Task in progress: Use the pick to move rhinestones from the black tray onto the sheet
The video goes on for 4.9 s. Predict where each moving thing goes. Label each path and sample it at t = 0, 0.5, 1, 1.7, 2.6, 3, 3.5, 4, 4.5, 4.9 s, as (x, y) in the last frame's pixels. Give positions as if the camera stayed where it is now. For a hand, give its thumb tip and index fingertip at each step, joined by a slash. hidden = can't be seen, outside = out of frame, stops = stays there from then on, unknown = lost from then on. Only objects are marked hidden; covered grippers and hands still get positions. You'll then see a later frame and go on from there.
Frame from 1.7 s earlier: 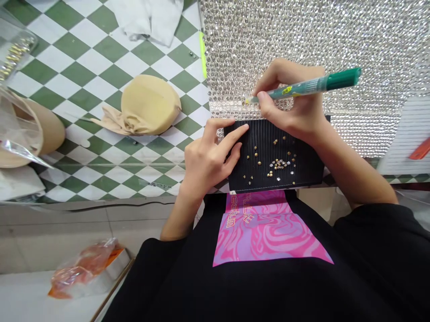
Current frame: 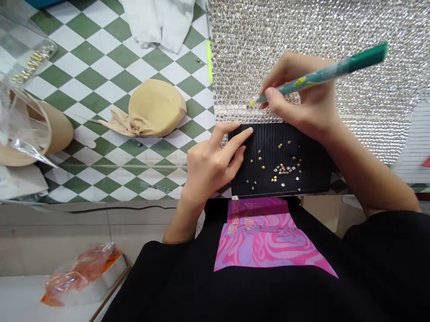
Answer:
green rhinestone picker pen: (319, 77) (303, 79) (359, 161) (359, 165) (295, 80) (360, 101) (365, 167) (364, 166) (368, 137) (307, 65)
right hand: (266, 94)/(268, 101) (255, 96)/(261, 102) (305, 153)/(301, 153) (312, 155)/(308, 154) (250, 95)/(255, 99) (313, 99)/(303, 89) (318, 155)/(317, 149) (322, 152)/(318, 149) (327, 127)/(319, 127) (252, 90)/(255, 96)

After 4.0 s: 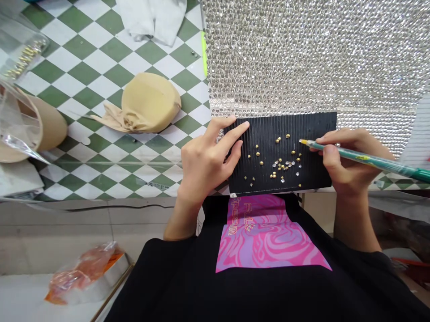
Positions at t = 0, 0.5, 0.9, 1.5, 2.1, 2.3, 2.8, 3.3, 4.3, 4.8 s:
green rhinestone picker pen: (366, 159) (370, 127) (303, 50) (296, 56) (362, 134) (360, 135) (355, 135) (354, 133) (281, 65) (356, 129)
right hand: (322, 146)/(317, 143) (326, 118)/(318, 119) (246, 79)/(250, 87) (243, 85)/(251, 95) (311, 133)/(307, 136) (307, 134)/(304, 137) (303, 137)/(300, 137) (303, 134)/(299, 136) (234, 86)/(240, 94) (302, 127)/(300, 131)

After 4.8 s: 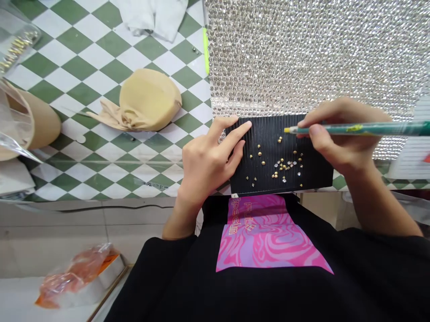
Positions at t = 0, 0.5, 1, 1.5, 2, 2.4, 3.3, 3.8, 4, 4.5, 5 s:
green rhinestone picker pen: (359, 130) (356, 140) (358, 139) (357, 116) (285, 60) (298, 62) (352, 144) (355, 143) stops
right hand: (305, 127)/(303, 131) (303, 138)/(300, 142) (305, 136)/(303, 141) (304, 116)/(300, 122) (235, 80)/(242, 89) (242, 85)/(248, 96) (299, 143)/(296, 145) (305, 141)/(302, 144) (303, 143)/(300, 144) (307, 140)/(305, 143) (307, 140)/(303, 144)

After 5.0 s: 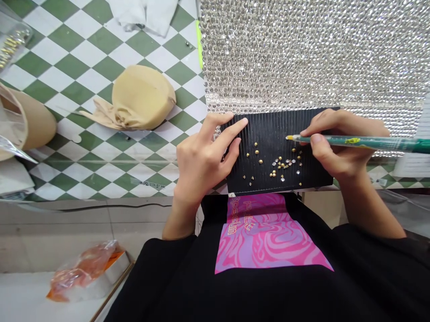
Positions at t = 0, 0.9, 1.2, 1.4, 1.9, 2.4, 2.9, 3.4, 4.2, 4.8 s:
green rhinestone picker pen: (359, 141) (267, 51) (265, 54) (288, 30) (394, 67) (369, 91) (337, 125) (328, 128) (320, 134) (332, 123)
right hand: (307, 137)/(302, 141) (222, 79)/(229, 88) (221, 81)/(229, 88) (225, 68)/(235, 75) (318, 71)/(317, 68) (311, 100)/(307, 89) (278, 142)/(272, 143) (274, 148)/(271, 156) (270, 156)/(269, 161) (275, 149)/(274, 157)

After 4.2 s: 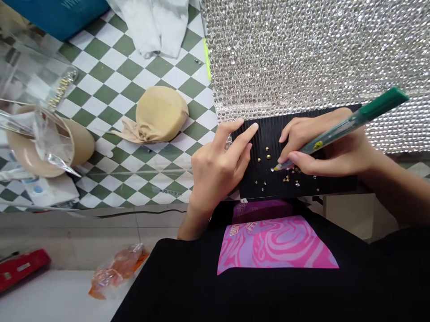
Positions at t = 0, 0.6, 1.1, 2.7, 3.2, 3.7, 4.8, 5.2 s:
green rhinestone picker pen: (339, 131) (353, 118) (298, 17) (377, 181) (368, 190) (320, 53) (370, 109) (376, 188)
left hand: (245, 144)/(255, 125) (244, 144)/(255, 126) (245, 144)/(254, 126) (243, 144)/(254, 126) (243, 144)/(254, 126) (243, 146)/(255, 126) (258, 180)/(254, 129) (249, 171)/(255, 128)
right hand: (284, 158)/(283, 164) (288, 151)/(288, 159) (236, 62)/(244, 79) (326, 174)/(320, 154) (322, 177)/(313, 174) (241, 78)/(249, 84) (326, 111)/(318, 103) (329, 176)/(320, 177)

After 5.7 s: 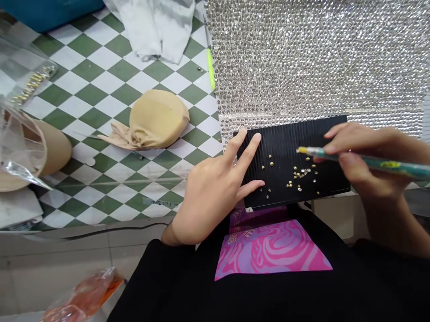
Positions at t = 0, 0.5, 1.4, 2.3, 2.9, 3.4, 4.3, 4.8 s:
green rhinestone picker pen: (370, 162) (278, 98) (346, 136) (337, 174) (339, 172) (328, 103) (333, 126) (345, 167)
right hand: (333, 155)/(331, 152) (229, 106)/(233, 112) (314, 127)/(305, 135) (286, 171)/(283, 175) (292, 171)/(290, 176) (277, 104)/(277, 116) (289, 128)/(290, 137) (294, 166)/(293, 170)

